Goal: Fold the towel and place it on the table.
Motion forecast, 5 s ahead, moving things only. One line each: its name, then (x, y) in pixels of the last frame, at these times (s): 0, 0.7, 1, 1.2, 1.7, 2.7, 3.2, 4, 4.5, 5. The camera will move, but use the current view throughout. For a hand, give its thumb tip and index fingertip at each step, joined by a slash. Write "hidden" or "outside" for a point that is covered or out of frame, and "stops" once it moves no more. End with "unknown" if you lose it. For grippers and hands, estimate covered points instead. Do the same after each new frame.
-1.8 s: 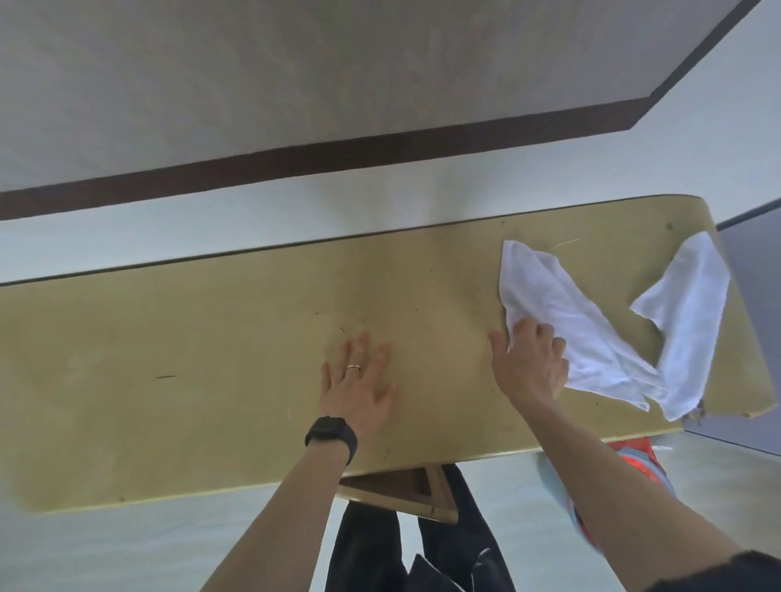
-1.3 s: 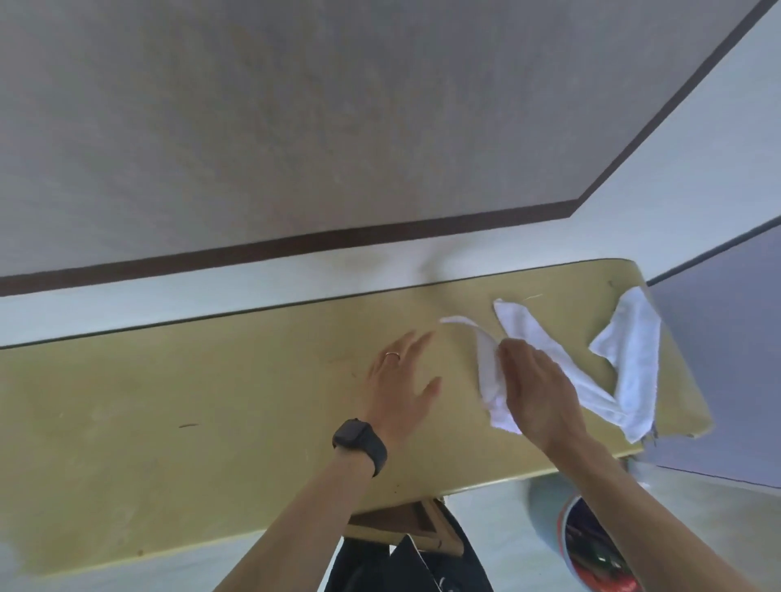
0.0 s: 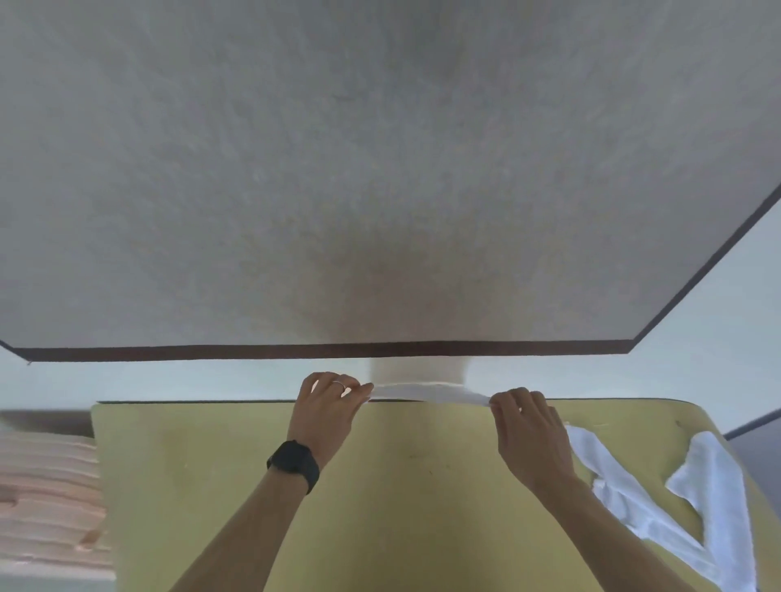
small white towel: (430, 392) (412, 556) (412, 532) (412, 520) (407, 518) (411, 510) (408, 471) (411, 540) (409, 505) (407, 501)
left hand: (354, 400)/(365, 391) outside (358, 542)/(358, 540) (357, 505)/(359, 505) (351, 491)/(354, 487) (360, 512)/(365, 501) (383, 539)/(383, 522) outside (390, 497)/(389, 491) (388, 473)/(390, 474)
right hand: (504, 409)/(500, 412) outside (480, 539)/(480, 542) (473, 497)/(474, 495) (468, 491)/(464, 487) (438, 531)/(446, 516) (432, 513)/(429, 493) outside (437, 500)/(436, 499) (439, 480)/(438, 486)

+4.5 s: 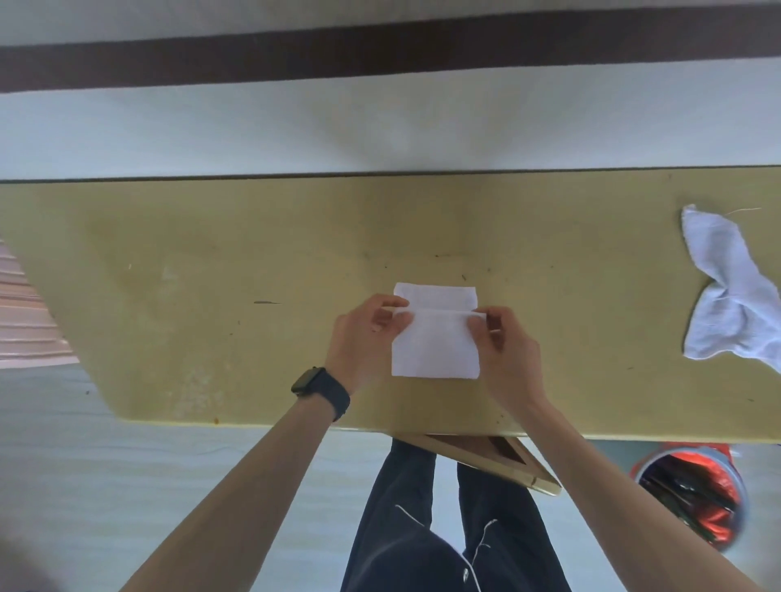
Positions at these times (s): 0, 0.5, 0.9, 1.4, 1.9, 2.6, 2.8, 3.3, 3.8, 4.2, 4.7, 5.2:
small white towel: (436, 333) (432, 323) (433, 319) (439, 309) (436, 319) (436, 327) (437, 303) hidden hidden hidden hidden hidden
left hand: (407, 314)/(406, 305) (404, 281)/(407, 280) (407, 277)/(407, 278) (431, 327)/(425, 286) (412, 317)/(385, 278) (418, 309)/(397, 297) (411, 293)/(408, 285) (263, 75)/(240, 21) unknown
right hand: (474, 319)/(472, 316) (478, 291)/(475, 295) (477, 285)/(485, 299) (449, 325)/(463, 289) (462, 320)/(496, 285) (460, 309)/(469, 303) (471, 295)/(475, 289) outside unknown

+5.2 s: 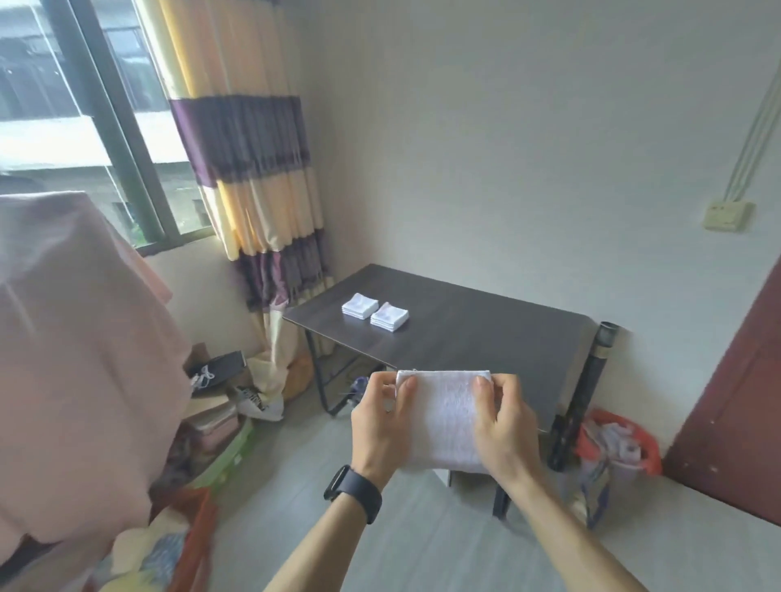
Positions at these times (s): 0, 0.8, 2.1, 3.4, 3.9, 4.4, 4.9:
small white towel: (442, 419) (319, 300) (355, 289) (358, 293) (355, 287) hidden hidden
left hand: (408, 379)/(406, 388) (304, 287)/(308, 296) (353, 289)/(354, 292) (356, 301)/(361, 294) (360, 307)/(370, 292) (456, 372)/(484, 359) outside
right hand: (482, 379)/(482, 394) (340, 291)/(339, 296) (373, 293)/(371, 299) (364, 297)/(374, 299) (378, 314)/(386, 310) (448, 404)/(466, 404) outside

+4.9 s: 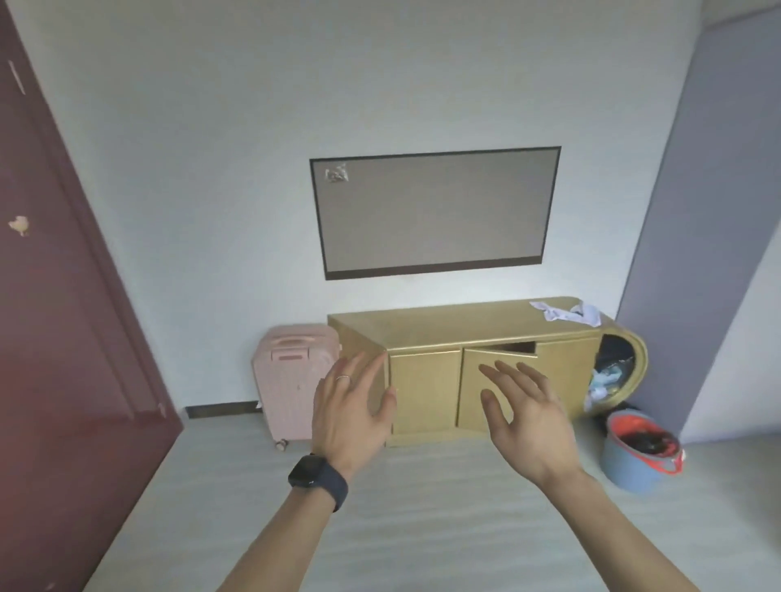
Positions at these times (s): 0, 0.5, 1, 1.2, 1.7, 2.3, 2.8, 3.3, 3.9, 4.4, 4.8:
small white towel: (558, 314) (558, 314) (558, 314) (558, 314) (558, 314) (555, 314) (520, 302) (498, 293) (482, 273) (489, 321) (490, 321)
left hand: (389, 391)/(382, 356) (488, 282)/(484, 264) (510, 275)/(507, 265) (509, 284)/(506, 274) (510, 293)/(507, 289) (506, 321)/(500, 315) (515, 298)/(516, 301) (480, 283)/(479, 289) (458, 273)/(462, 269) (471, 335)/(474, 329) (472, 316)/(472, 320)
right hand: (488, 396)/(482, 373) (550, 299)/(550, 289) (555, 284)/(555, 282) (548, 293)/(548, 289) (546, 298)/(548, 299) (541, 316)/(546, 317) (521, 300)/(518, 300) (526, 287)/(515, 284) (513, 275)/(505, 270) (528, 326)/(521, 328) (515, 314)/(513, 318)

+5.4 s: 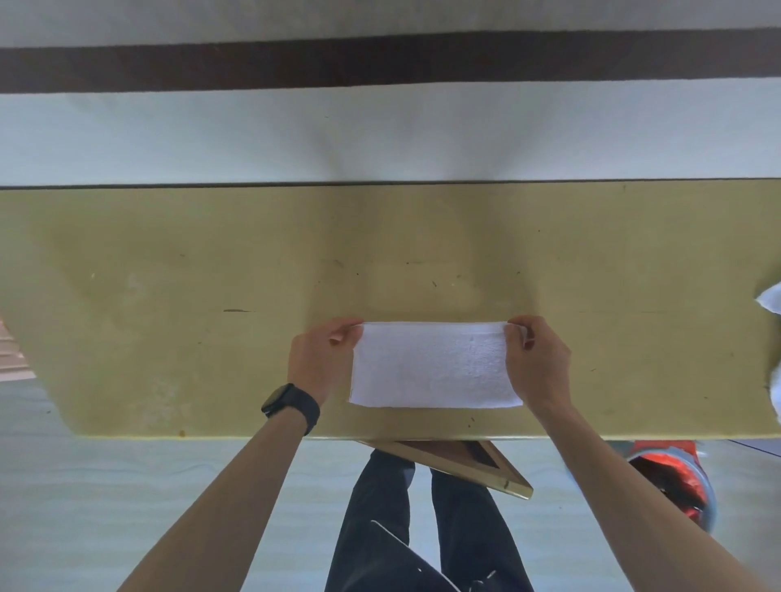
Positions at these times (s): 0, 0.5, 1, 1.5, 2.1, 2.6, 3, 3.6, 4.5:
small white towel: (433, 365) (430, 364) (431, 364) (416, 365) (426, 360) (406, 322) (413, 328) (419, 368) (413, 319)
left hand: (355, 325)/(360, 320) (359, 326)/(360, 323) (366, 333)/(366, 321) (385, 323)/(386, 326) (378, 322)/(374, 325) (371, 356)/(364, 359) (394, 432)/(393, 393) (379, 440)/(392, 432) (384, 284)/(389, 281)
right hand: (517, 326)/(509, 325) (516, 328)/(511, 324) (503, 334)/(496, 318) (443, 330)/(441, 329) (464, 366)/(469, 356) (430, 317)/(424, 285) (435, 444)/(444, 399) (457, 442)/(455, 430) (454, 288)/(453, 302)

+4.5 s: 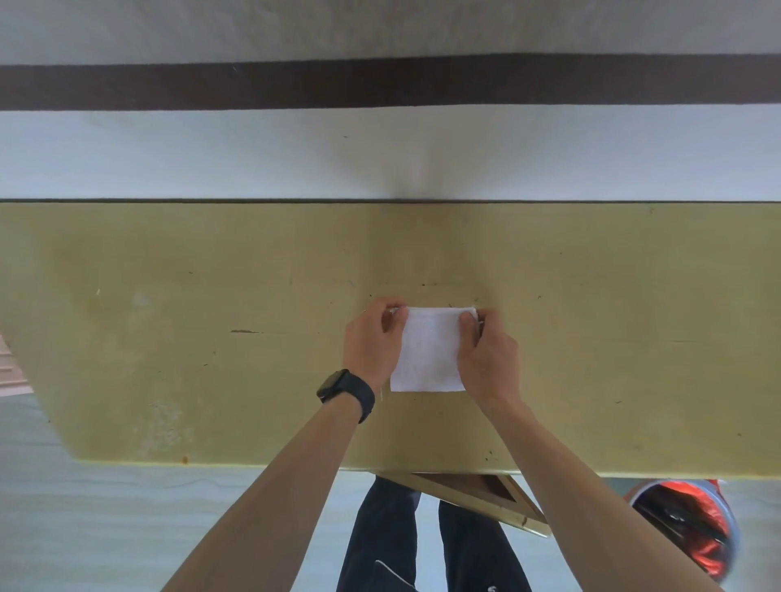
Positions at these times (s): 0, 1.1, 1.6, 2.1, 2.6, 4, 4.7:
small white towel: (431, 349) (448, 340) (451, 341) (456, 348) (476, 242) hidden hidden
left hand: (399, 307)/(403, 304) (440, 355)/(430, 309) (428, 327)/(392, 326) (433, 334)/(409, 318) (359, 210)/(363, 203) unknown
right hand: (472, 313)/(470, 327) (462, 341)/(476, 303) (475, 327)/(510, 314) (483, 333)/(487, 324) (622, 216)/(598, 225) unknown

